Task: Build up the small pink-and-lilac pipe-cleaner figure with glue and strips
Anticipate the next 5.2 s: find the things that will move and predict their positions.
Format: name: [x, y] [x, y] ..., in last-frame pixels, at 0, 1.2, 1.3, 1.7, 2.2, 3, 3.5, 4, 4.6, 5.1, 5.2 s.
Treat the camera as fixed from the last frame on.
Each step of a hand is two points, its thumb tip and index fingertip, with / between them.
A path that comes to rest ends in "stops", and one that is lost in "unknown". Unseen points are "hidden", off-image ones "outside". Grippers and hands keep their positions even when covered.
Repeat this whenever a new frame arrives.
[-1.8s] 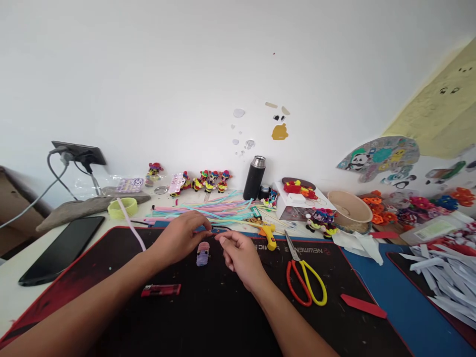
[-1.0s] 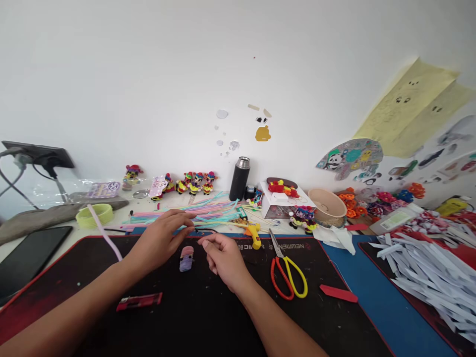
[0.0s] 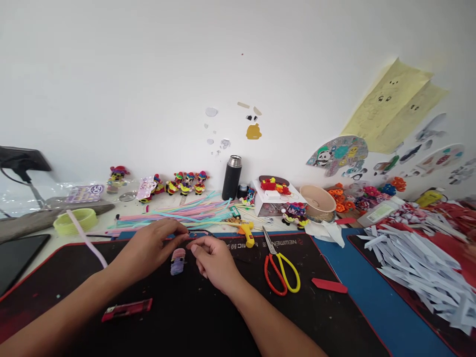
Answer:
left hand: [188, 235]/[185, 238] [188, 239]/[188, 242] [188, 240]/[187, 242] [188, 241]/[187, 244] [186, 237]/[190, 240] [189, 242]/[192, 243] [186, 248]/[193, 248] [190, 246]/[191, 248] stops

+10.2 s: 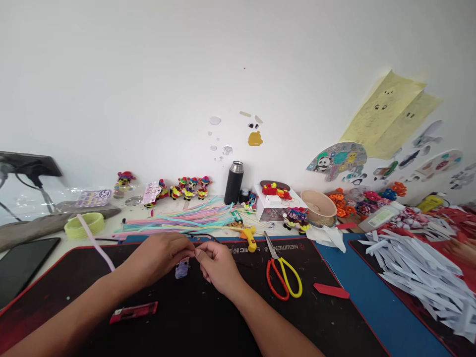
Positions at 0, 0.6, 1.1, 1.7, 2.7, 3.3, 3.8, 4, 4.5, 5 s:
tiny pale bead: hidden hidden hidden hidden [196, 249] [194, 247] [198, 247] [197, 245] [203, 247] [216, 270]
left hand: [191, 249]/[192, 255] [190, 250]/[193, 254] [193, 249]/[195, 252] [194, 249]/[196, 252] [193, 249]/[194, 253] [190, 245]/[193, 248] [194, 247]/[197, 249] [193, 247]/[196, 247] [192, 244]/[193, 247] [206, 268]/[209, 269]
right hand: [193, 249]/[194, 257] [193, 248]/[194, 256] [194, 248]/[196, 257] [194, 250]/[197, 258] [193, 250]/[193, 258] [194, 247]/[193, 256] [194, 248]/[194, 254] [194, 248]/[195, 254] [203, 241]/[205, 247] [224, 224]/[230, 241]

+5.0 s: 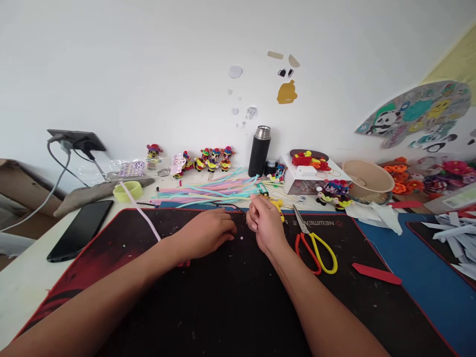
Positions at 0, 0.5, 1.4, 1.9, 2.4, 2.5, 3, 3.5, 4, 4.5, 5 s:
tiny pale bead: [242, 238] [232, 228] [213, 207] [218, 213] stops
left hand: [232, 235]/[235, 236] [239, 239]/[241, 241] [215, 207]/[212, 217] [221, 210]/[215, 221] [224, 214]/[214, 226] [223, 212]/[213, 225] [217, 217]/[223, 215] [217, 215]/[220, 216] [215, 217]/[220, 215] [215, 216]/[223, 216] [216, 216]/[219, 218]
right hand: [249, 194]/[255, 212] [242, 197]/[241, 204] [221, 211]/[224, 219] [220, 213]/[222, 219] [217, 218]/[221, 220] [218, 217]/[221, 220] stops

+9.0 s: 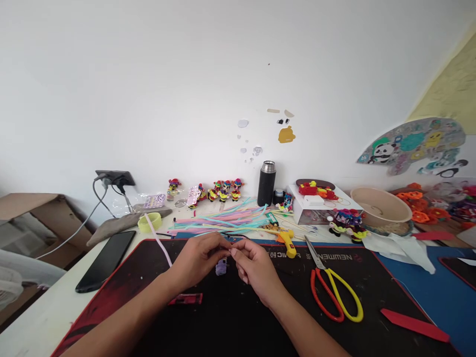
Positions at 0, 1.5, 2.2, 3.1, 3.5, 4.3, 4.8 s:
left hand: [228, 250]/[232, 251] [225, 240]/[227, 243] [226, 243]/[228, 245] [229, 247]/[230, 251] [228, 247]/[230, 253] [229, 247]/[232, 251] [230, 248]/[234, 249]

